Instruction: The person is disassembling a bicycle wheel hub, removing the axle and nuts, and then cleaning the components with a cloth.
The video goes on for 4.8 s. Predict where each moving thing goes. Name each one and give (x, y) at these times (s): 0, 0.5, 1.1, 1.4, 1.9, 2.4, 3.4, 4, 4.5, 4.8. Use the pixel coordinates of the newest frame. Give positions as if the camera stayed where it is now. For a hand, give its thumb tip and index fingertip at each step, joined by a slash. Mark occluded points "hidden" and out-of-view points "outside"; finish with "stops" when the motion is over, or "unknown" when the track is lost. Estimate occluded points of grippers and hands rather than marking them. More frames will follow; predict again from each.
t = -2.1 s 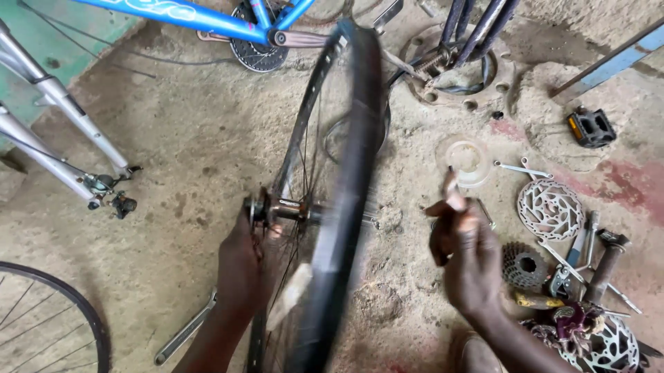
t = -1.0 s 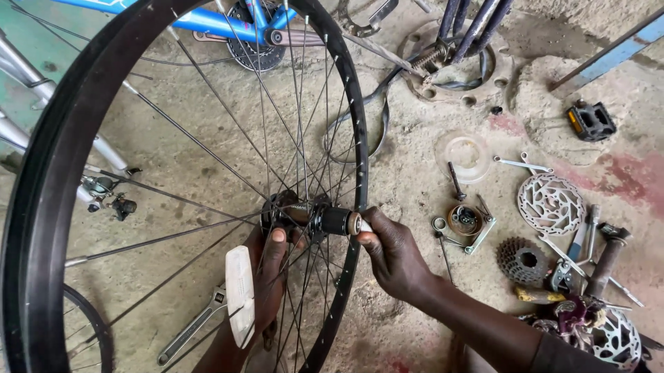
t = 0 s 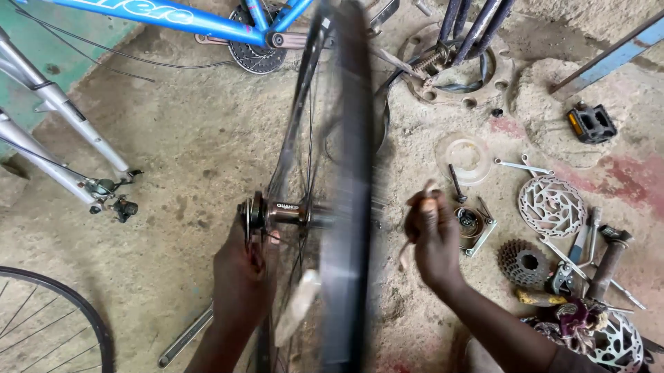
black spoked bicycle wheel: (301, 214) (305, 244) (317, 252) stops
long combination wrench: (417, 224) (458, 218) (384, 243) (367, 222) (368, 254) (367, 252) (356, 209) (376, 236) (375, 241) (377, 245)
flat cone wrench with red handle: (250, 238) (290, 242) (311, 255) (315, 256) (315, 259) (316, 259) (303, 270) (308, 273) (313, 284) (317, 281)
left hand: (272, 248)/(258, 226) (296, 252)/(277, 216) (314, 263)/(300, 229) (306, 265)/(305, 231) (306, 264)/(308, 232) (313, 272)/(306, 235) (299, 280)/(307, 251) (311, 289)/(302, 279) (313, 300)/(328, 304) (319, 296)/(325, 314)
right hand: (425, 203)/(410, 209) (464, 201)/(448, 208) (347, 243)/(350, 239) (335, 240)/(339, 239) (330, 253)/(338, 247) (339, 256)/(344, 240) (333, 255)/(338, 240) (336, 253)/(341, 246) (359, 249)/(376, 241) (357, 246)/(378, 244)

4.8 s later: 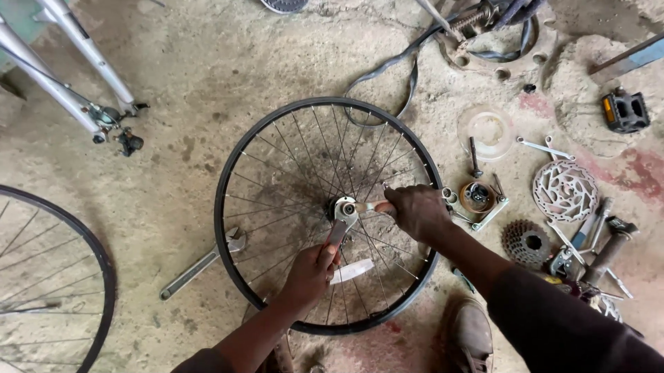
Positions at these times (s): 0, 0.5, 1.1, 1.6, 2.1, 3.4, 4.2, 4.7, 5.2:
black spoked bicycle wheel: (339, 211) (339, 211) (339, 211) (339, 211) (334, 216) (381, 199) (373, 158) (334, 177) (339, 187)
long combination wrench: (400, 207) (405, 218) (381, 241) (386, 245) (535, 230) stops
flat cone wrench with red handle: (335, 236) (339, 239) (329, 253) hidden hidden (532, 250) stops
left hand: (332, 252)/(337, 269) (337, 250)/(344, 269) (320, 272)/(323, 291) (362, 334)/(362, 309) (231, 249)/(240, 261) (277, 246)/(279, 257) (304, 309)/(289, 236) (331, 332)/(305, 279) unknown
right hand: (376, 207)/(396, 208) (373, 216)/(395, 224) (368, 244)/(372, 262) (369, 264)/(377, 260) (521, 232)/(534, 234) (422, 200)/(433, 210) (435, 162)/(427, 206) (377, 195)/(379, 206) (383, 182)/(375, 220)

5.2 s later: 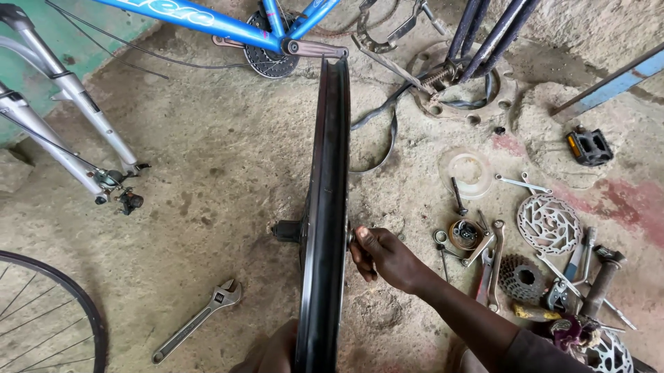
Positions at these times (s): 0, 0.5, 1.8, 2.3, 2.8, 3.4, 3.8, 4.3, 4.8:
black spoked bicycle wheel: (325, 232) (305, 225) (293, 258) (298, 260) (304, 262) stops
small black hub ring: hidden hidden hidden hidden hidden (319, 263) (324, 265) (319, 253) (322, 246)
right hand: (363, 226)/(359, 262) (357, 232)/(356, 253) (402, 272)/(398, 270) (441, 247)/(443, 248) (460, 229)/(467, 231) (325, 275)/(319, 269) (329, 268)/(325, 261) (326, 255)/(324, 246) (325, 253)/(327, 244)

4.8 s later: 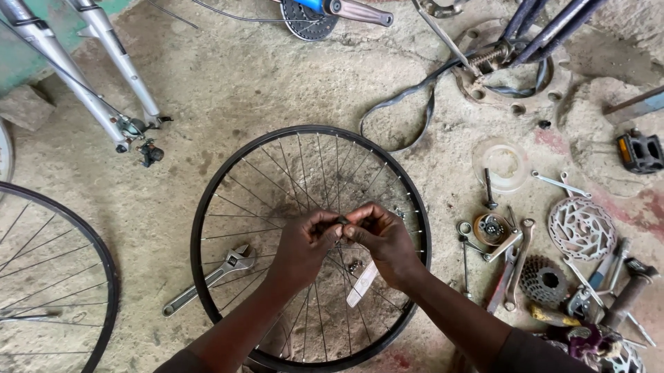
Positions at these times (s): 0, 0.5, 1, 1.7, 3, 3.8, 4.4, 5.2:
small black hub ring: (341, 221) (369, 243) (462, 273) (590, 322) hidden hidden hidden hidden
dirty purple and beige rag: (586, 347) (586, 347) (589, 344) outside hidden hidden hidden hidden
left hand: (334, 226)/(341, 220) (369, 256)/(365, 253) (461, 288)/(455, 288) (597, 325)/(584, 329) outside unknown
right hand: (343, 229)/(346, 219) (437, 244)/(439, 246) (585, 335)/(625, 348) outside outside unknown

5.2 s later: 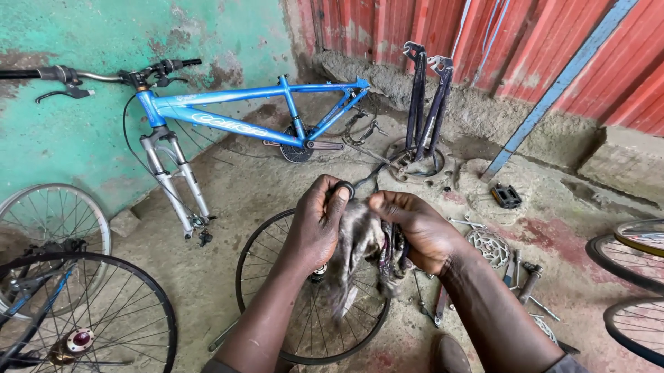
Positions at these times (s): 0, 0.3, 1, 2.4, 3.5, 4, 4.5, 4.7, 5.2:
small black hub ring: (343, 191) (333, 180) hidden (343, 205) (346, 196) (350, 193) (354, 189) (350, 183) (347, 187)
dirty purple and beige rag: (365, 247) (365, 263) (360, 227) (360, 224) (361, 217) (358, 221) (367, 222) (371, 225) (374, 219)
left hand: (343, 190)/(349, 197) (332, 180)/(338, 189) (355, 212)/(353, 200) (351, 208)/(350, 195) (346, 202)/(346, 193) (355, 208)/(354, 201) (358, 198)/(360, 189) (352, 191)/(354, 185) (350, 191)/(349, 186)
right hand: (377, 197)/(371, 207) (371, 238)/(354, 239) (361, 198)/(355, 198) (360, 192)/(351, 205) (361, 193)/(357, 202) (355, 196)/(354, 204) (373, 180)/(372, 200) (380, 184)/(376, 200) (395, 184)/(386, 190)

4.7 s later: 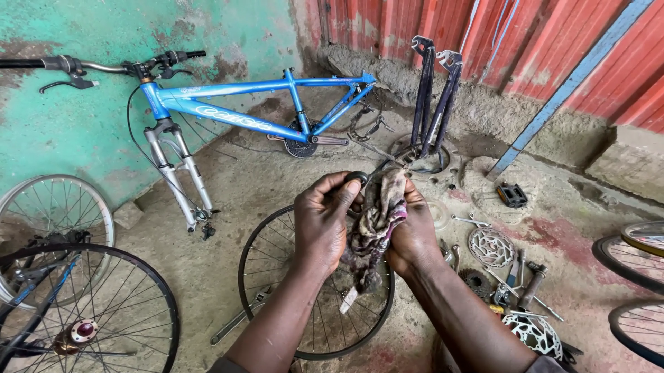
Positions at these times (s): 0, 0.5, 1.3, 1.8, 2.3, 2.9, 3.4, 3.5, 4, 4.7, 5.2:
left hand: (357, 188)/(360, 181) (355, 187)/(354, 182) (356, 189)/(355, 183) (343, 177)/(350, 186) (349, 180)/(353, 192) (343, 180)/(353, 192) (363, 190)/(373, 209) (361, 187)/(370, 205) (345, 178)/(352, 190) (349, 182)/(353, 202) (352, 185)/(363, 201)
right hand: (387, 180)/(383, 197) (402, 181)/(392, 187) (386, 175)/(379, 190) (379, 176)/(375, 187) (357, 192)/(365, 188) (359, 190)/(368, 193) (377, 175)/(377, 192) (391, 166)/(383, 187) (394, 166)/(377, 187) (345, 201)/(354, 186) (372, 186)/(371, 196)

